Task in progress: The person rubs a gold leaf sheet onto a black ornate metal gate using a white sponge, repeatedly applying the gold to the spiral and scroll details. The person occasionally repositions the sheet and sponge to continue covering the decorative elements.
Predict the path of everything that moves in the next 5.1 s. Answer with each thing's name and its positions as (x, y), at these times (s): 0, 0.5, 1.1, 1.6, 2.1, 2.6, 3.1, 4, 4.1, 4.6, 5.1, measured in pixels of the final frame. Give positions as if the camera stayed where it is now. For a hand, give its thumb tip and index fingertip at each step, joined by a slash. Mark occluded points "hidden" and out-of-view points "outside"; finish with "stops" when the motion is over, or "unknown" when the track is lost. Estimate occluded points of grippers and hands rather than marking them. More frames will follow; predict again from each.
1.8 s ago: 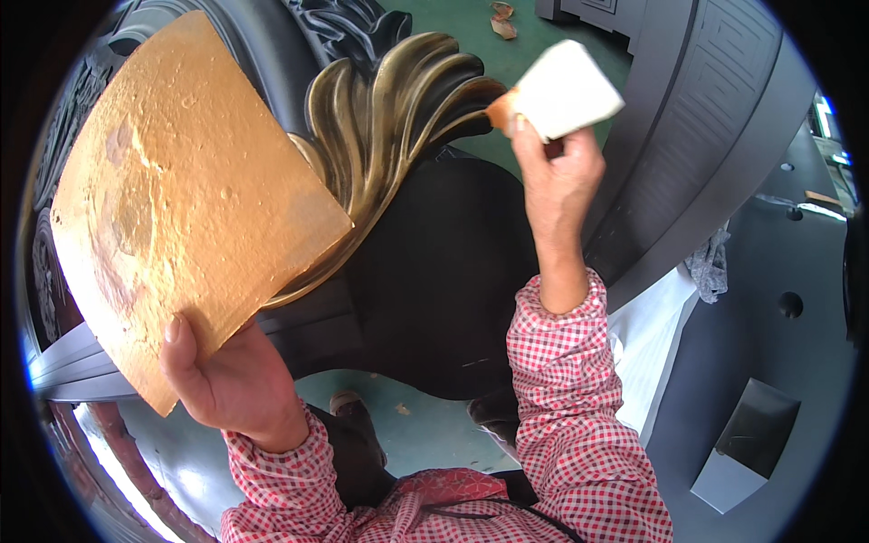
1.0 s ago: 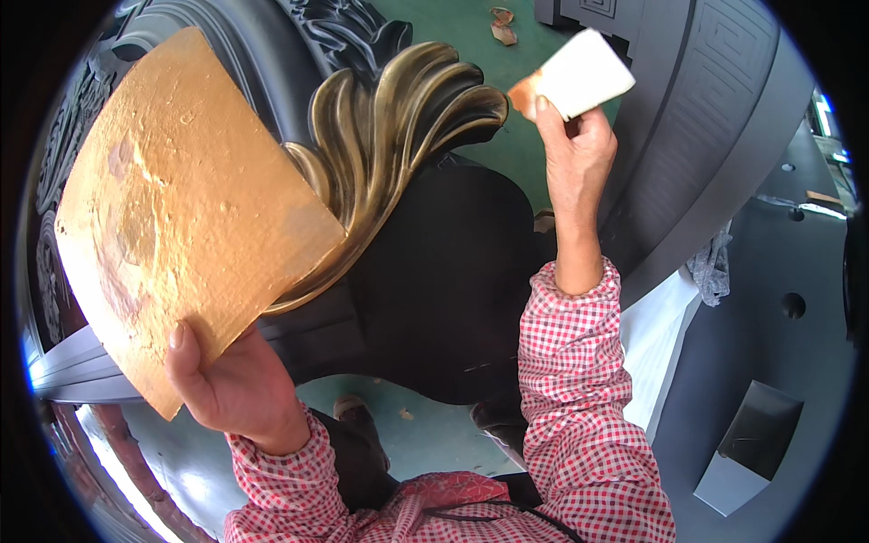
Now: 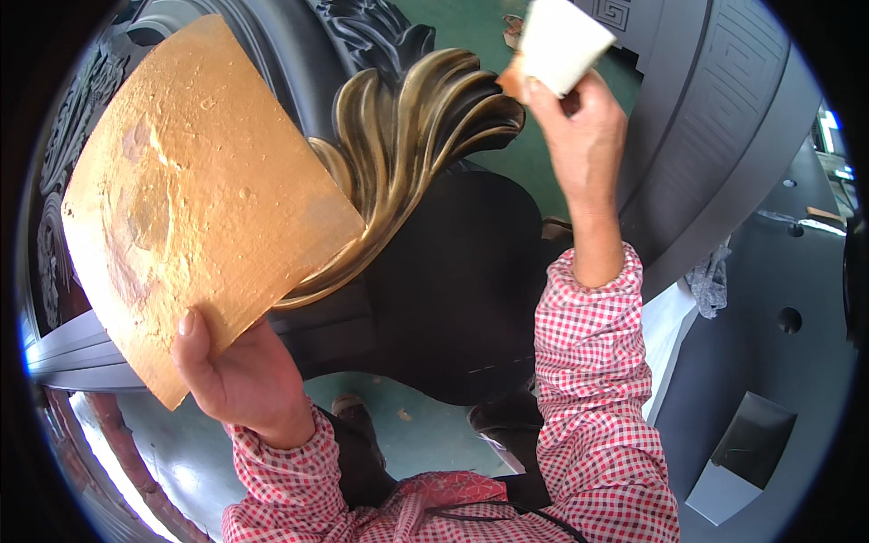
white sponge with gold-stained tip: (554, 48) (508, 35) (529, 34) (426, 34) (477, 22) (497, 54) (513, 60) (452, 158) (478, 131) (539, 67) (540, 80)
right hand: (528, 82)/(546, 78) (500, 70)/(519, 62) (515, 63)/(530, 57) (446, 59)/(466, 44) (480, 58)/(506, 50) (490, 89)/(504, 69) (510, 77)/(524, 68) (472, 128)/(458, 114) (493, 107)/(474, 93) (520, 85)/(523, 67) (519, 93)/(520, 76)

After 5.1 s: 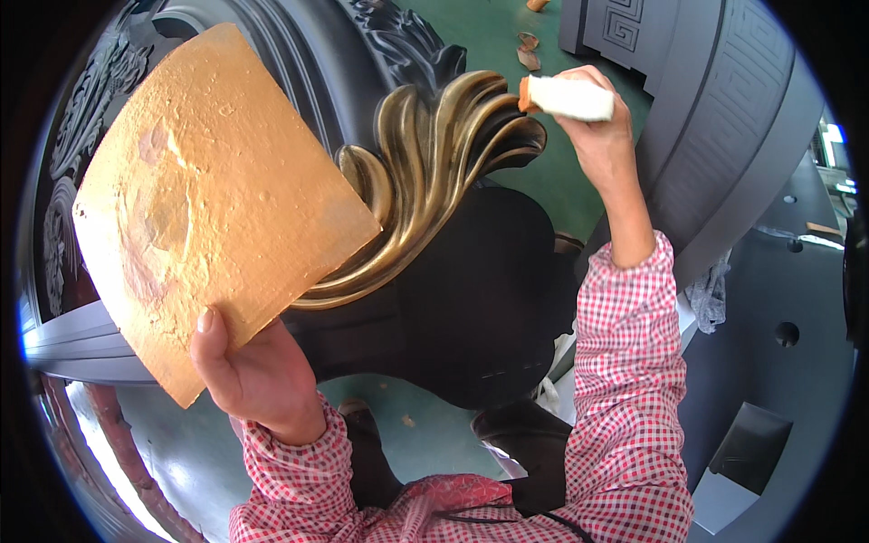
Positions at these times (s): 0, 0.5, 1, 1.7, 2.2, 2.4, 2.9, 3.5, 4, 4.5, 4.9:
white sponge with gold-stained tip: (566, 96) (524, 126) (539, 64) (473, 162) (437, 195) (518, 120) (531, 64) (478, 76) (444, 93) (487, 65) (455, 93)
right hand: (545, 108)/(548, 91) (524, 111)/(519, 97) (524, 96)/(547, 86) (487, 165)/(498, 149) (461, 198)/(475, 183) (506, 142)/(514, 117) (532, 80)/(546, 70) (465, 104)/(463, 79) (463, 106)/(479, 94) stops

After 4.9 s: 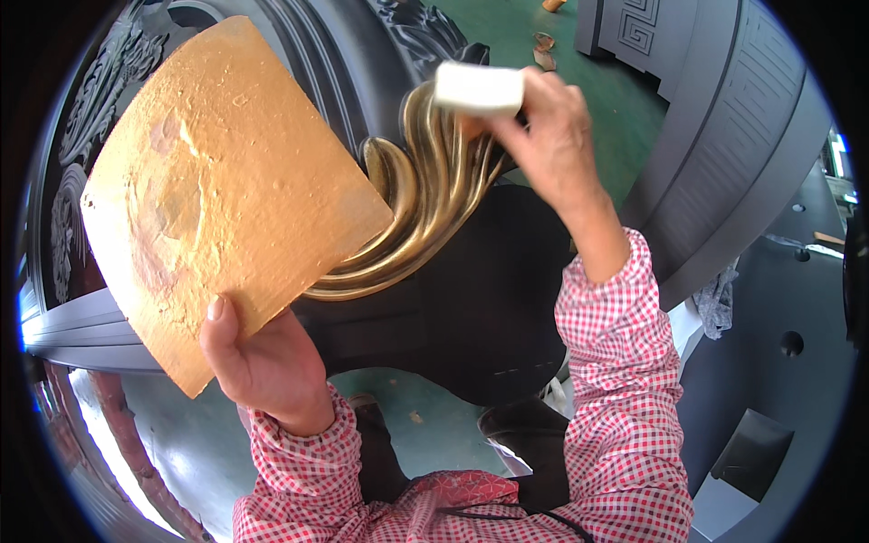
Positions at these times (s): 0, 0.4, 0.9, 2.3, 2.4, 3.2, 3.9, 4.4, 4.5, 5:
white sponge with gold-stained tip: (478, 92) (592, 38) (520, 49) (503, 96) (511, 86) (550, 72) (504, 82) (445, 149) (456, 153) (480, 172)
right hand: (491, 110)/(501, 98) (561, 67)/(574, 61) (524, 76)/(542, 60) (549, 81)/(536, 64) (545, 83)/(532, 67) (537, 104)/(554, 91) (512, 124)/(526, 115) (490, 175)/(493, 158) (492, 174)/(488, 156) (513, 197)/(515, 175)

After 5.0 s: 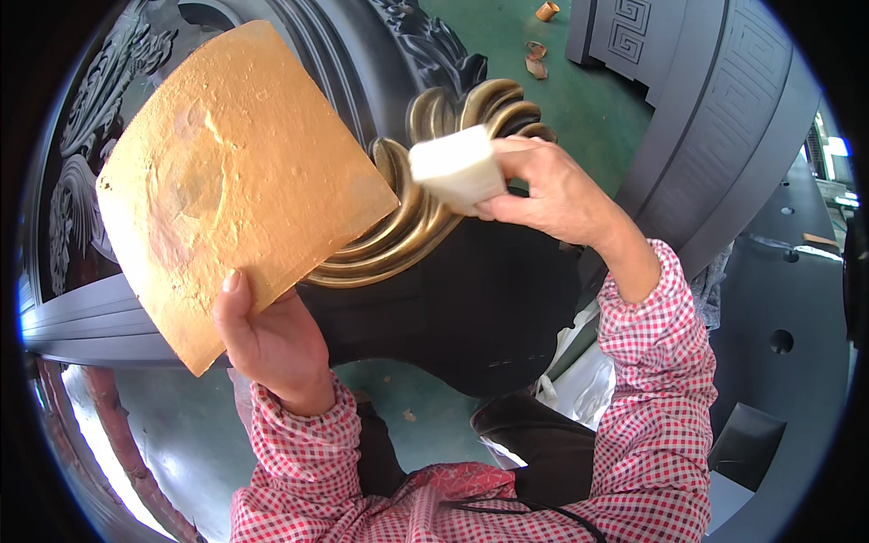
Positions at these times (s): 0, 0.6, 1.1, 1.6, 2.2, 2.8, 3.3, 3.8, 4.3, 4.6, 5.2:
gold-coated square sheet: (236, 193) (236, 191) (226, 195) (229, 197) (225, 195) (227, 193) (227, 195) (225, 196) (223, 195) (226, 196) (297, 194)
white sponge with gold-stained tip: (458, 170) (468, 100) (476, 45) (440, 65) (450, 84) (416, 84) (416, 107) (411, 128) (441, 73) (444, 97) (399, 72)
left hand: (223, 276)/(210, 227) (225, 279)/(216, 229) (220, 285)/(207, 236) (224, 283)/(206, 237) (219, 283)/(203, 237) (220, 282)/(205, 236) (222, 285)/(207, 236) (216, 287)/(207, 237) (216, 286)/(206, 237) (222, 281)/(208, 234) (343, 288)/(299, 233)
right hand: (488, 192)/(490, 172) (487, 123)/(491, 98) (479, 80)/(486, 62) (457, 91)/(480, 84) (462, 121)/(467, 109) (446, 112)/(452, 94) (442, 139)/(456, 123) (447, 154)/(456, 132) (469, 98)/(485, 85) (458, 145)/(473, 138) (387, 149)/(417, 131)

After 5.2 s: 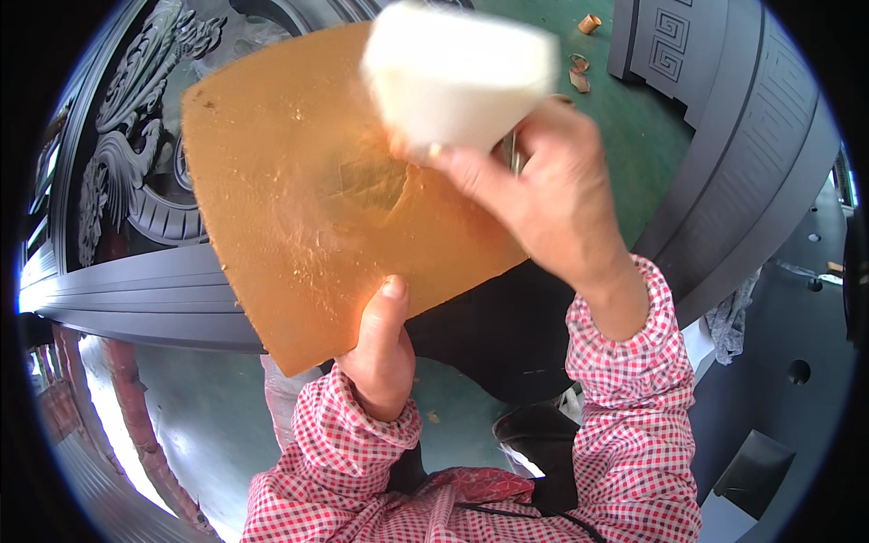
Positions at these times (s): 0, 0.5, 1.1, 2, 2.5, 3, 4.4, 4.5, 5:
gold-coated square sheet: (346, 193) (322, 184) (325, 188) (321, 186) (321, 187) (317, 187) (278, 238) (279, 236) hidden
white sponge with gold-stained tip: (455, 81) (671, 96) (603, 120) (641, 134) (617, 140) (606, 116) (614, 157) (588, 265) hidden
left hand: (388, 289)/(346, 231) (336, 280)/(301, 230) (306, 273)/(296, 230) (300, 275)/(287, 231) (296, 279)/(284, 232) (299, 275)/(284, 228) (290, 331)/(284, 288) (292, 370)/(285, 311) unknown
right hand: (441, 156)/(470, 140) (636, 118)/(637, 104) (584, 143)/(597, 134) (615, 156)/(627, 149) (603, 161)/(618, 159) (603, 136)/(618, 139) (607, 190)/(591, 168) (599, 318)/(564, 292) unknown

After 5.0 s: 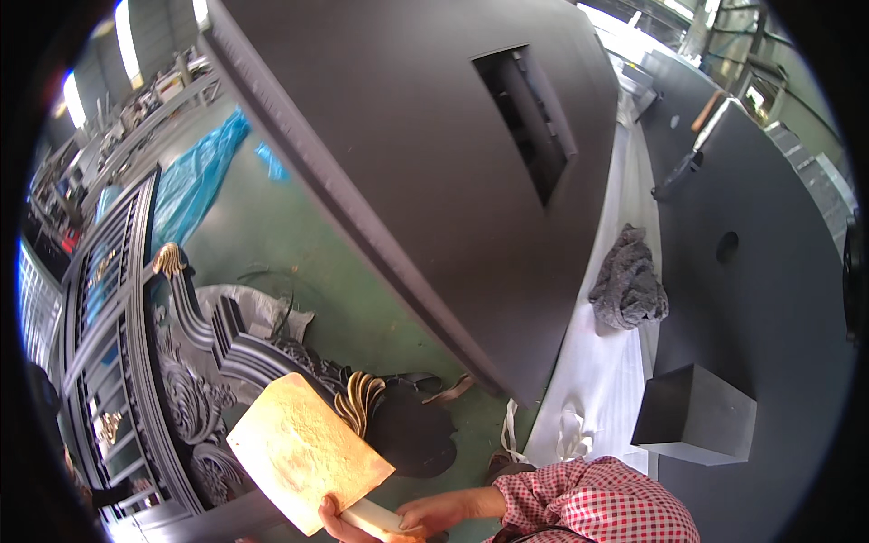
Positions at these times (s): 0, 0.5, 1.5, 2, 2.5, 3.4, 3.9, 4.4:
gold-coated square sheet: (307, 452) outside outside outside outside (179, 463) (145, 409) (148, 335)
white sponge with gold-stained tip: (380, 523) outside outside outside outside (235, 489) (184, 435) (171, 344)
left hand: (325, 499)/(344, 485) outside outside outside outside (196, 491)/(198, 483) (154, 434)/(161, 428) (144, 347)/(152, 351)
right hand: (397, 522)/(412, 533) (464, 436)/(451, 435) (392, 260)/(393, 237) (395, 255)/(400, 236) (404, 261)/(410, 243) (322, 253)/(331, 246) (321, 246)/(320, 239) (378, 243)/(387, 237)

